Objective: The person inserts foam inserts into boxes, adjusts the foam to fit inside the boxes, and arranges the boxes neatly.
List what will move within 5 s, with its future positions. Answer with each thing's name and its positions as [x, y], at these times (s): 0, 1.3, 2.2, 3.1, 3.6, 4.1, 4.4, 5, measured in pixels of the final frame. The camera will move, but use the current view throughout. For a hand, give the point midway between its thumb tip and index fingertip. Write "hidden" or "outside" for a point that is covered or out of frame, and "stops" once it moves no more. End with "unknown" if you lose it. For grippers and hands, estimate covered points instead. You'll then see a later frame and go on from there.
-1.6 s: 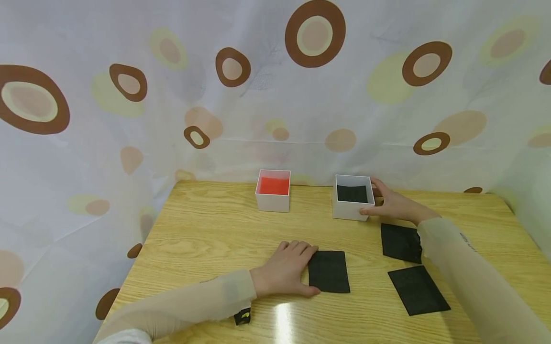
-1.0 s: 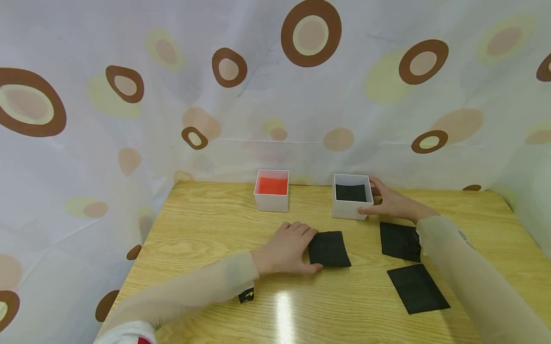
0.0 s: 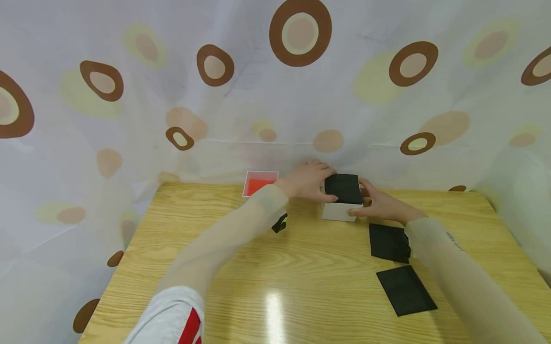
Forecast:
left hand: [340, 185] [345, 202] [356, 199] [341, 206] [341, 206] [337, 187] stops

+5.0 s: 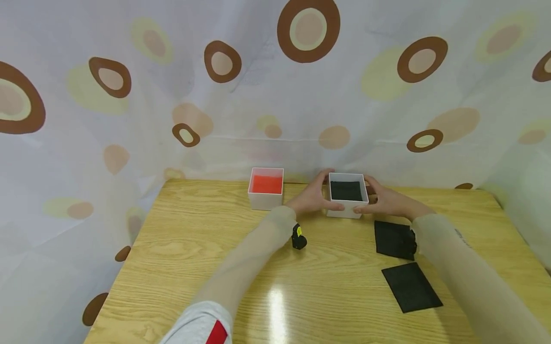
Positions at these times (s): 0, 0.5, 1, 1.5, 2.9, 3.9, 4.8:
black square foam insert: [412, 287] [412, 287] [412, 287] [412, 287] [401, 282] [395, 255] [360, 190]
right hand: [361, 189] [378, 208] [412, 253] [420, 283] [411, 284] [411, 257] [378, 194]

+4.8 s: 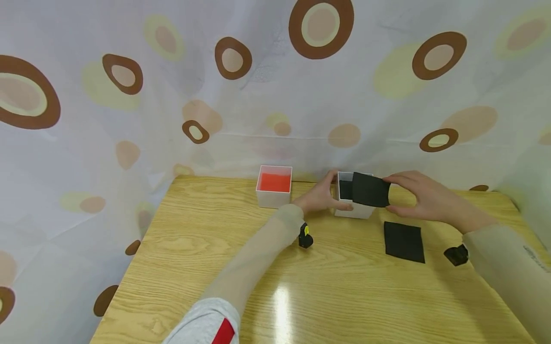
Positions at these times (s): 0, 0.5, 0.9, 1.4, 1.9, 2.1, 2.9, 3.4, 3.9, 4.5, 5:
black square foam insert: [370, 190] [357, 185] [356, 184] [355, 185] [353, 188] stops
right hand: [388, 194] [373, 190] [373, 190] [368, 191] [358, 194] [356, 192] [344, 192] [355, 192] [362, 194] [366, 189] [369, 193]

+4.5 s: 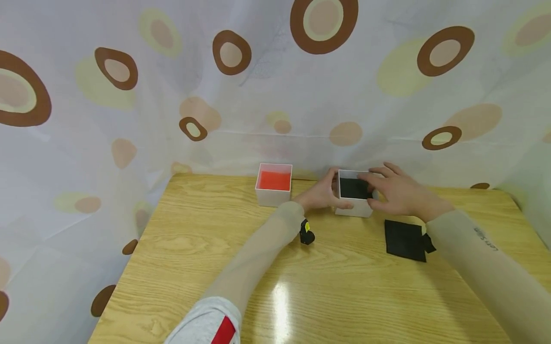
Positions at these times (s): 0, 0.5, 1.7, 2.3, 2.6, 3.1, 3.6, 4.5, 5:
right hand: [367, 188] [370, 192] [353, 200] [355, 200] [377, 200] [409, 225] [419, 241] stops

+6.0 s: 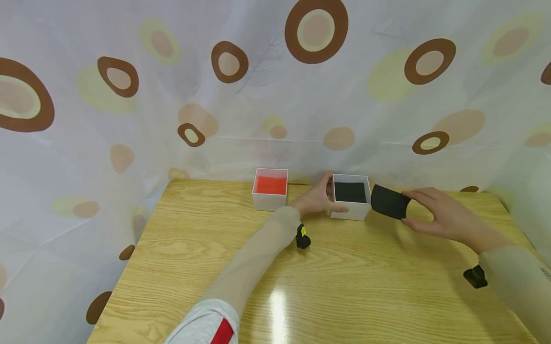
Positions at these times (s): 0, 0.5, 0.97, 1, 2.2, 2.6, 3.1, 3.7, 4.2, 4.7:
black square foam insert: [390, 202] [366, 188] [353, 186] [352, 186] [349, 187] [349, 188] [347, 189] [343, 193] [350, 191] [350, 191]
right hand: [405, 208] [382, 191] [369, 187] [368, 187] [355, 191] [353, 192] [346, 187] [343, 186] [359, 178] [360, 176]

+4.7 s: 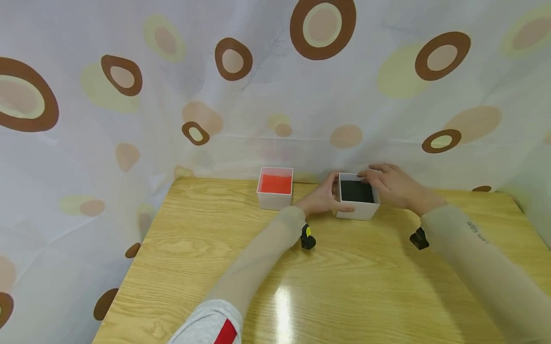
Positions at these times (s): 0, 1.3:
right hand: [367, 175] [370, 191]

